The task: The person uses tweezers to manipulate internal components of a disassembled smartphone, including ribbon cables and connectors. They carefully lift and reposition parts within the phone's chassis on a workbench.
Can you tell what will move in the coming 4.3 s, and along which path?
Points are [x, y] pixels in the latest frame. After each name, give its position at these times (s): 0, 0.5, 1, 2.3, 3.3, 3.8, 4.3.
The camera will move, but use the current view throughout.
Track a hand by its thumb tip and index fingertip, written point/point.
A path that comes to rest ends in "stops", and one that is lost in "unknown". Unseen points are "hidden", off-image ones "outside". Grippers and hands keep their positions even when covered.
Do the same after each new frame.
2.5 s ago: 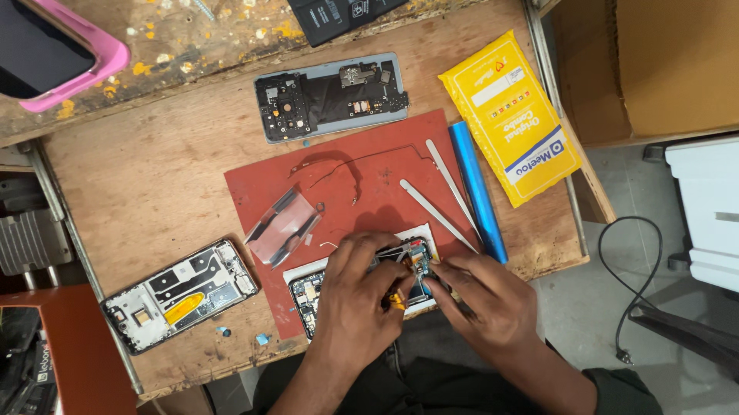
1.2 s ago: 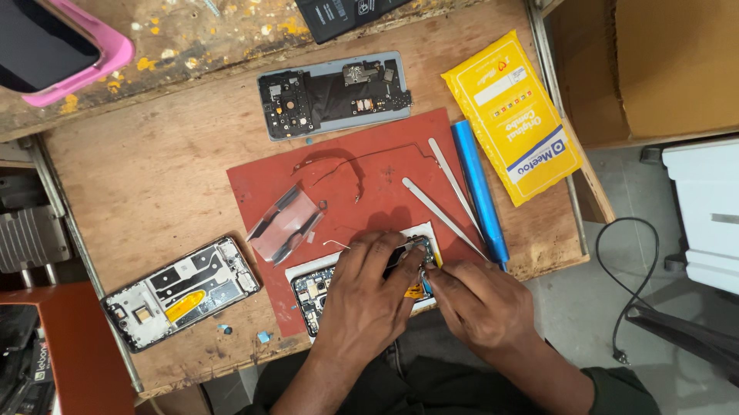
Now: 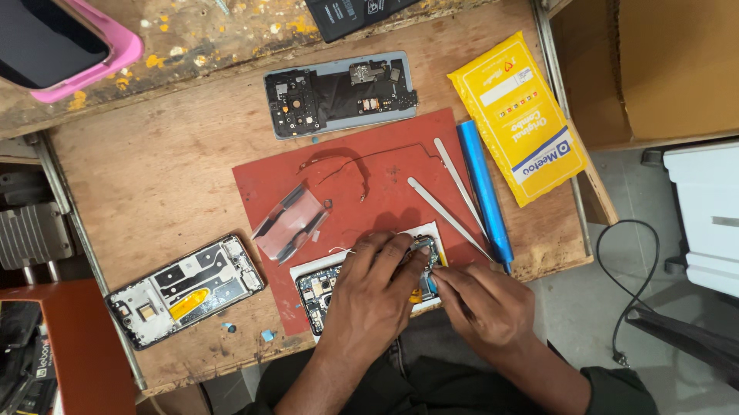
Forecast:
small circuit board with orange ribbon and white wire: [419, 276] [420, 272] [420, 272] [406, 213] [411, 219] stops
orange ribbon cable strip: hidden hidden hidden hidden [424, 317] [412, 367] [411, 374]
left hand: [408, 284]/[422, 251] [412, 285]/[424, 251] [412, 283]/[421, 249] [314, 201]/[313, 165] [406, 337]/[401, 327] [389, 387]/[376, 384] [377, 408]/[356, 387]
right hand: [437, 279]/[440, 268] [439, 275]/[441, 255] [439, 281]/[441, 255] [434, 223]/[431, 209] [436, 322]/[436, 292] [472, 374]/[470, 344] [474, 369]/[459, 340]

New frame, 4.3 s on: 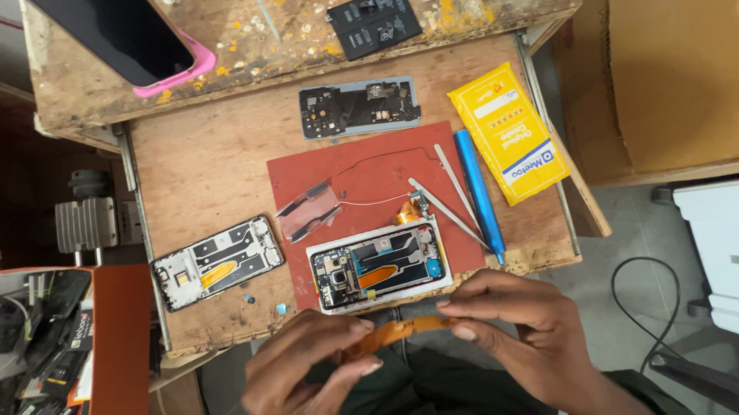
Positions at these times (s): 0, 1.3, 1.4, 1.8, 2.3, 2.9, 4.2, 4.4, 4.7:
orange ribbon cable strip: [402, 329] [384, 314] [385, 310] [391, 293] hidden hidden hidden hidden hidden
left hand: [372, 354]/[355, 329] [339, 311]/[355, 306] [340, 306]/[357, 300] [357, 297]/[357, 281] [419, 271]/[421, 268] [420, 262]/[413, 264] [419, 256]/[413, 255] [422, 256]/[412, 256] [427, 253]/[415, 255]
right hand: [457, 331]/[444, 304] [444, 297]/[428, 278] [442, 289]/[428, 271] [447, 278]/[429, 263] [465, 275]/[456, 249] [455, 272]/[448, 254] [441, 278]/[440, 253] [440, 277]/[440, 252] [444, 281]/[436, 258]

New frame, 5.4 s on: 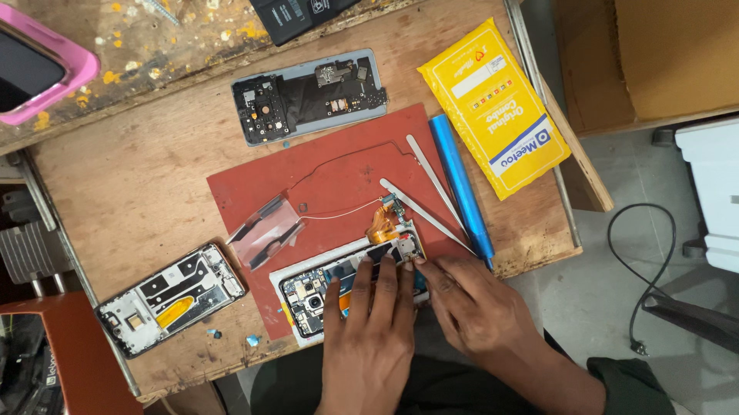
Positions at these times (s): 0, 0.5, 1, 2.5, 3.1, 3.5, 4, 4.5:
small circuit board with orange ribbon and white wire: [385, 219] [385, 219] [385, 219] [429, 254] [416, 260] [409, 265] [404, 261] [416, 264]
left hand: [410, 310]/[403, 265] [404, 315]/[401, 264] [402, 317]/[401, 267] [400, 320]/[400, 282] [401, 318]/[402, 287] [399, 315]/[400, 282] [398, 314]/[397, 288] [397, 316]/[394, 287]
right hand: [435, 294]/[424, 261] [438, 284]/[427, 257] [442, 263]/[435, 238] [429, 236]/[403, 228] [424, 248]/[404, 231] [422, 245]/[420, 233] [425, 280]/[434, 263] [429, 285]/[431, 267]

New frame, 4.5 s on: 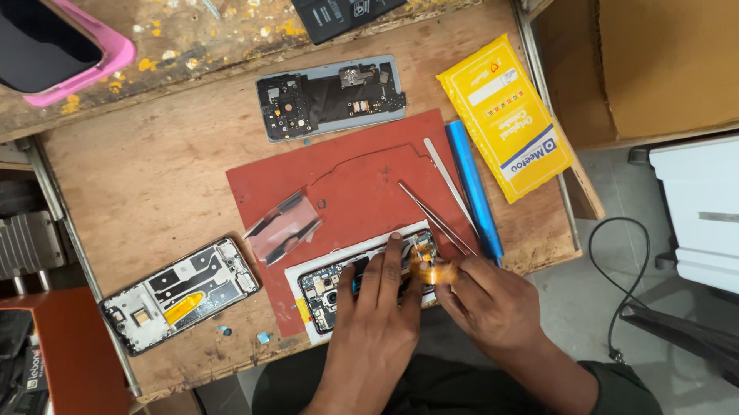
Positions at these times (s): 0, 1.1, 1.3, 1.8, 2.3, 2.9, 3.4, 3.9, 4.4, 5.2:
open phone chassis with copper rim: [369, 281] [373, 281] [373, 281] [372, 278] [376, 277] [374, 277] [444, 359] [433, 387] stops
small circuit board with orange ribbon and white wire: [425, 261] [428, 263] [429, 263] [426, 257] [419, 257] [415, 260] [446, 332] [433, 355] stops
left hand: [408, 310]/[404, 282] [408, 308]/[410, 262] [407, 309]/[406, 268] [409, 305]/[412, 268] [410, 308]/[422, 272] [391, 311]/[381, 234] [438, 394]/[418, 305] [404, 334]/[408, 351] [408, 330]/[412, 342] [423, 336]/[425, 325]
right hand: [438, 280]/[442, 262] [445, 289]/[448, 276] [443, 293]/[448, 272] [445, 294]/[445, 265] [449, 274]/[464, 250] [443, 276]/[450, 261] [479, 305]/[470, 284] [459, 330]/[450, 308] [455, 334]/[442, 319] [462, 342]/[446, 312]

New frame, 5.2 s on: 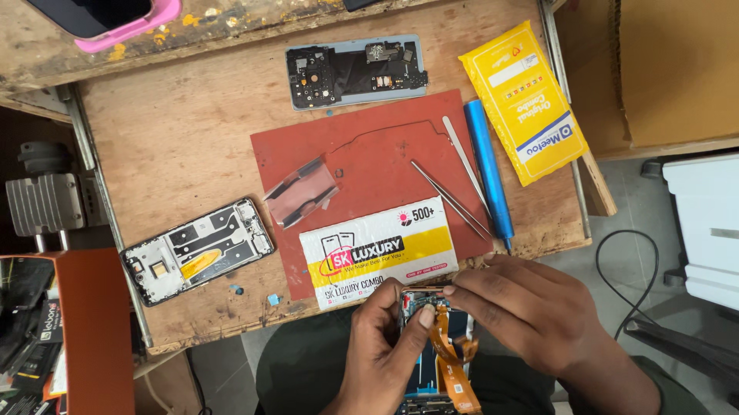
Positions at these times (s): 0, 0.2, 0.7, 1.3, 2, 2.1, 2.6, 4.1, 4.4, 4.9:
open phone chassis with copper rim: [436, 356] [437, 356] [436, 356] [438, 357] [440, 359] [440, 360] [449, 366] [456, 375] [453, 373] [448, 369]
small circuit board with orange ribbon and white wire: [441, 327] [441, 326] [441, 327] [441, 326] [445, 331] [445, 332] [453, 349] [458, 367] [453, 355] [452, 347]
left hand: [430, 311]/[432, 302] [427, 310]/[428, 309] [425, 308]/[425, 312] [426, 306]/[422, 320] [427, 308]/[427, 314] [428, 308]/[431, 306] [437, 326]/[435, 324] [436, 335]/[433, 340] [431, 329]/[428, 341] [430, 326]/[434, 328]
right hand: [469, 315]/[455, 283] [468, 317]/[456, 285] [462, 316]/[457, 291] [462, 319]/[459, 298] [462, 314]/[457, 289] [462, 315]/[457, 290] [454, 327]/[438, 310] [464, 346]/[443, 321] [480, 338]/[468, 305] [474, 331]/[468, 300]

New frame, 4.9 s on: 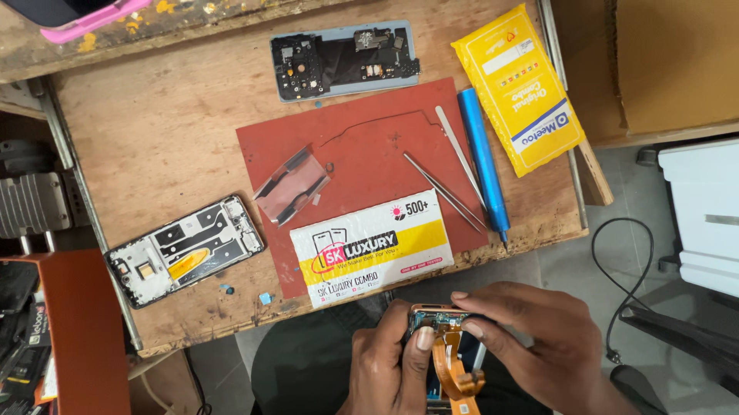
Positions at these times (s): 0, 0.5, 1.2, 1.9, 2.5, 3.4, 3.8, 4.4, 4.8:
left hand: [425, 322]/[429, 324] [424, 318]/[432, 318] [425, 315]/[431, 312] [427, 318]/[433, 311] [427, 315]/[432, 308] [426, 310]/[423, 325] [428, 312]/[422, 332] [436, 315]/[432, 322] [439, 330]/[445, 307]
right hand: [469, 325]/[463, 294] [463, 320]/[475, 298] [463, 320]/[480, 308] [462, 319]/[479, 308] [461, 322]/[473, 302] [462, 317]/[473, 294] [464, 317]/[456, 292] [468, 312]/[463, 289] [470, 308]/[465, 287]

